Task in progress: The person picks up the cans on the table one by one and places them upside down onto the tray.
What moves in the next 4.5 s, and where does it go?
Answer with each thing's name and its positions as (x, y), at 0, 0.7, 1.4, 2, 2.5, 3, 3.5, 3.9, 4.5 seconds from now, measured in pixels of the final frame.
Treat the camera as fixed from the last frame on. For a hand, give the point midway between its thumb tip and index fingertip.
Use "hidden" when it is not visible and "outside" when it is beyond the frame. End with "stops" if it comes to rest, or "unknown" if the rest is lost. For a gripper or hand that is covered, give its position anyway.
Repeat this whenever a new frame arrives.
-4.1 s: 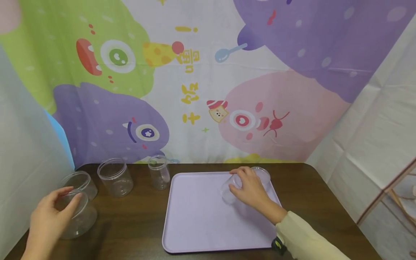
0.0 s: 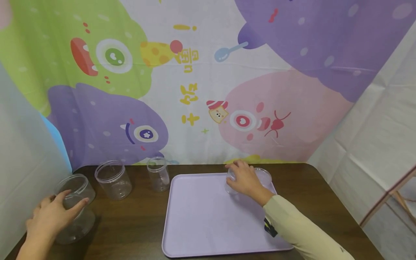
large wide clear plastic jar: (75, 220) (74, 220) (77, 219) (81, 219) (85, 217) (93, 213) (101, 210) (109, 207) (125, 205)
left hand: (83, 190) (82, 191) (82, 189) (83, 189) (82, 188) (86, 187) (89, 188) (96, 189) (112, 187)
right hand: (224, 170) (223, 169) (223, 169) (223, 168) (229, 166) (236, 171) (240, 176) stops

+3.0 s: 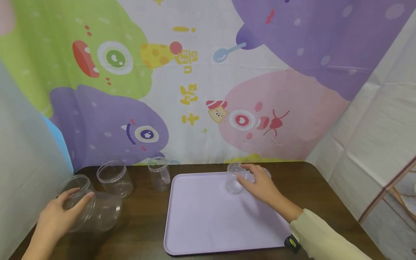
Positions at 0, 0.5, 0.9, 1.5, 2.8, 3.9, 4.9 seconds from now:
large wide clear plastic jar: (95, 212) (104, 209) (111, 207) (127, 204) (151, 202) (176, 200) (190, 200)
left hand: (88, 187) (91, 188) (98, 189) (114, 187) (136, 184) (160, 182) (173, 183)
right hand: (236, 170) (239, 174) (239, 175) (239, 176) (230, 179) (222, 180) (215, 181)

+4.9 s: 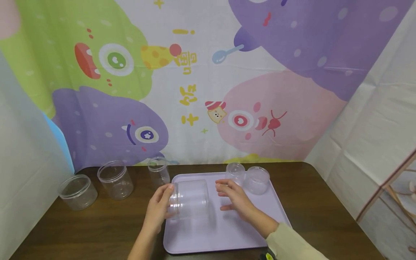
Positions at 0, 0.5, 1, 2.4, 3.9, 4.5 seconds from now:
large wide clear plastic jar: (189, 199) (196, 199) (201, 198) (203, 197) (205, 194) (206, 193)
left hand: (173, 182) (180, 182) (184, 181) (182, 181) (158, 180) (153, 172)
right hand: (214, 181) (214, 181) (214, 178) (211, 176) (210, 173) (208, 172)

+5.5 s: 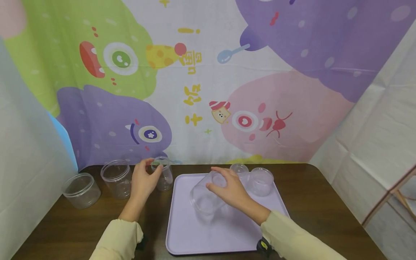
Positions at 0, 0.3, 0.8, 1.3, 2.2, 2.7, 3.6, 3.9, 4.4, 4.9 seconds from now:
large wide clear plastic jar: (209, 193) (209, 192) (210, 191) (210, 190) (212, 187) (212, 186) stops
left hand: (158, 161) (158, 159) (161, 157) (163, 158) (169, 158) stops
right hand: (207, 173) (206, 174) (204, 174) (203, 174) (203, 173) (202, 173) (201, 171) stops

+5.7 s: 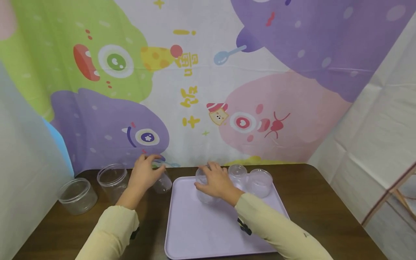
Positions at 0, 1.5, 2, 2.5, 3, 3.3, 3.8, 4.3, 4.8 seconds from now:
tall slim clear plastic jar: (160, 179) (153, 185) (165, 190) (179, 192) (192, 193) (197, 192) (197, 192) (197, 194) (200, 194)
left hand: (162, 160) (142, 169) (152, 175) (164, 179) (175, 180) (178, 180) (177, 181) (177, 182) (180, 183)
right hand: (196, 173) (225, 170) (232, 173) (232, 174) (231, 176) (226, 177) (218, 178) (215, 177) (214, 178)

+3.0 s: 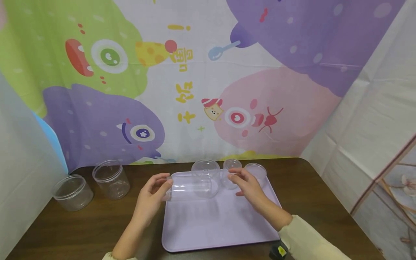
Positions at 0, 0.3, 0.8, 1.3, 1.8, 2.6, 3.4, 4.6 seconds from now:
tall slim clear plastic jar: (188, 188) (193, 186) (193, 187) (193, 189) (196, 188) (198, 188) (207, 187) (236, 185)
left hand: (171, 175) (174, 175) (173, 176) (173, 177) (176, 178) (178, 177) (168, 178) (122, 182)
right hand: (226, 170) (221, 171) (214, 172) (211, 172) (209, 172) (209, 173) (216, 170) (241, 167)

